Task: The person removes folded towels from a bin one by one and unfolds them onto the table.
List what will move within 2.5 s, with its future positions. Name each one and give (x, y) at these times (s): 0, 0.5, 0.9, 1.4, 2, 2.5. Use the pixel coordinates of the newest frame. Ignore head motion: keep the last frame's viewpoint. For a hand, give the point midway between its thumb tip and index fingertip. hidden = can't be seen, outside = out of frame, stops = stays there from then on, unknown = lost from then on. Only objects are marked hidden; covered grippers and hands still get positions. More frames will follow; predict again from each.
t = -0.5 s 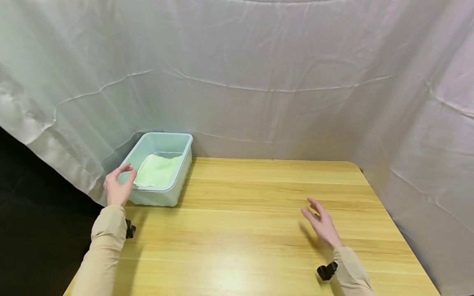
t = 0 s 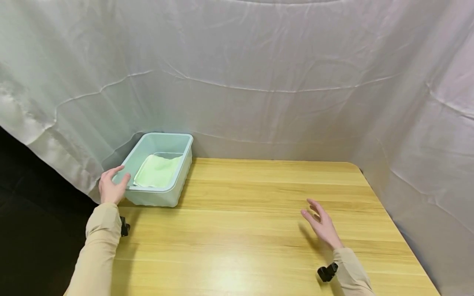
light blue plastic bin: (154, 169) (158, 168) (162, 169) (168, 171) (177, 176) (192, 181)
light green towel: (156, 171) (161, 171) (165, 171) (170, 174) (180, 180) (193, 185)
left hand: (126, 171) (126, 174) (130, 177) (138, 182) (149, 189) (164, 193)

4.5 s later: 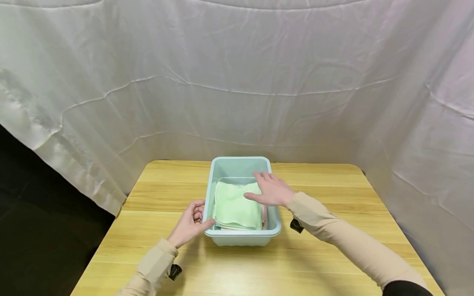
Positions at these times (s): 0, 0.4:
right hand: (251, 182) (240, 181)

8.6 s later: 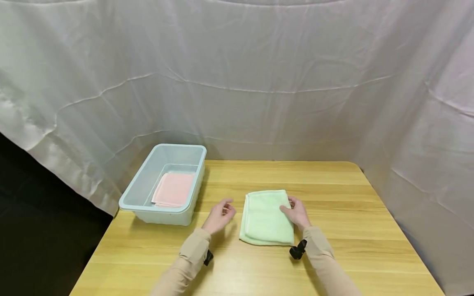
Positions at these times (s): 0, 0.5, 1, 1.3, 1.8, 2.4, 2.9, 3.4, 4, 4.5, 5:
light green towel: (267, 217) (266, 217) (262, 217) (260, 214) (259, 216) (259, 216) (259, 216) (259, 216) (252, 216) (262, 214) (264, 215)
left hand: (236, 205) (244, 211) (248, 210) (243, 206) (239, 210) (238, 210) (238, 210) (237, 210) (225, 206) (219, 204) (217, 205)
right hand: (285, 202) (282, 202) (277, 200) (276, 198) (264, 209) (246, 229) (245, 230) (249, 226) (273, 208) (304, 212) (314, 226)

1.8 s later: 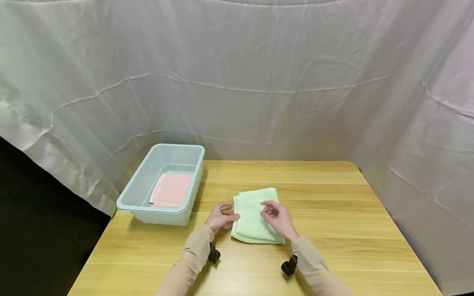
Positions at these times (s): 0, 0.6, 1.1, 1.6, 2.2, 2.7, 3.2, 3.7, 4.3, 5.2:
left hand: (238, 210) (237, 210) (237, 210) (235, 210) (223, 206) (217, 204) (216, 205) (223, 203) (232, 204) (230, 207)
right hand: (262, 209) (245, 229) (244, 229) (247, 226) (272, 207) (303, 212) (313, 225) (296, 216) (280, 212) (278, 207)

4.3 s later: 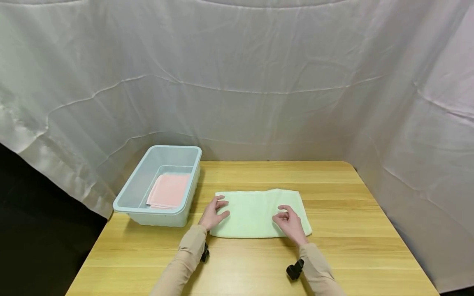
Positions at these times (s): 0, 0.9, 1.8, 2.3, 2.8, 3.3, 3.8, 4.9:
left hand: (229, 205) (228, 207) (227, 210) (226, 212) (227, 214) (228, 219) (230, 222) (228, 222)
right hand: (277, 212) (275, 207) (272, 199) (269, 201) (267, 207) (265, 203) (264, 202) (238, 210)

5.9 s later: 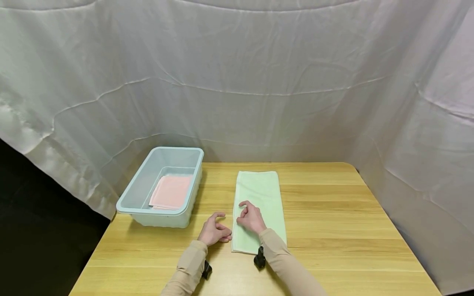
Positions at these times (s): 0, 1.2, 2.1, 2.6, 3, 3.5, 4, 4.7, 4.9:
light green towel: (259, 211) (259, 211) (259, 211) (259, 211) (260, 211) (260, 212) (261, 212) (270, 213) (276, 213)
left hand: (229, 223) (229, 224) (230, 224) (230, 223) (231, 215) (236, 212) (239, 215) (241, 221) (241, 221)
right hand: (240, 213) (237, 216) (240, 209) (241, 213) (244, 210) (251, 206) (268, 202) (301, 202) (313, 204)

